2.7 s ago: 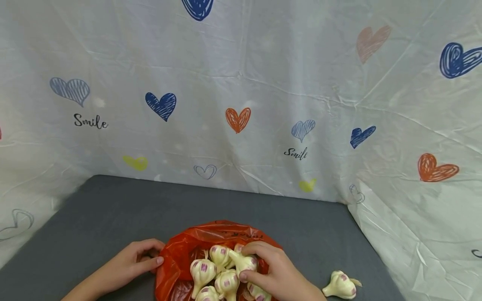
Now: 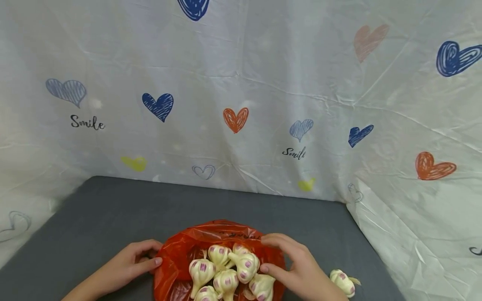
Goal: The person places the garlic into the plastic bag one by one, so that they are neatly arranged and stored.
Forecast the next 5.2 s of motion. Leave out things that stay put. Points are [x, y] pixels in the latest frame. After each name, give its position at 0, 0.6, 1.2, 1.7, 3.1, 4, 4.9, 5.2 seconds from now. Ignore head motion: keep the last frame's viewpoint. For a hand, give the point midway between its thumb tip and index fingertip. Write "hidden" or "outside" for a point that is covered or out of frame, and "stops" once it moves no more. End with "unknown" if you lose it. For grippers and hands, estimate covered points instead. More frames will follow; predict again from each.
right hand: [258, 254] [268, 253] [282, 250] [292, 249] [310, 253] [316, 257] [326, 264] [326, 271]

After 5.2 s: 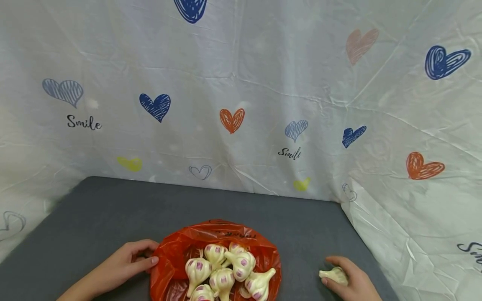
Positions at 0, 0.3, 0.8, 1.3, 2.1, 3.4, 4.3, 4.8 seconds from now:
white garlic bulb with purple marks: [337, 277] [335, 277] [335, 276] [331, 272] [314, 261] [280, 245] [274, 240] [264, 237]
right hand: [320, 269] [320, 272] [319, 270] [317, 266] [300, 257] [273, 245] [270, 239] [260, 238]

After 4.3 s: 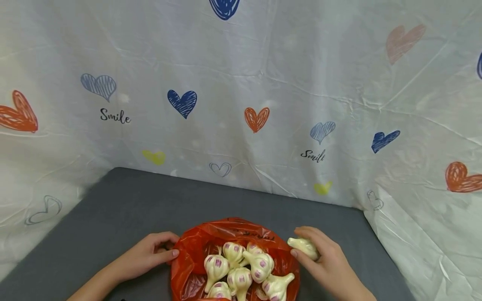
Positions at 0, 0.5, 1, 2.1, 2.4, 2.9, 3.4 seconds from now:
white garlic bulb with purple marks: [304, 248] [295, 245] [282, 245] [263, 246] [256, 248] [248, 252] [238, 253]
right hand: [289, 243] [279, 241] [268, 240] [249, 243] [241, 246] [234, 251] [232, 254]

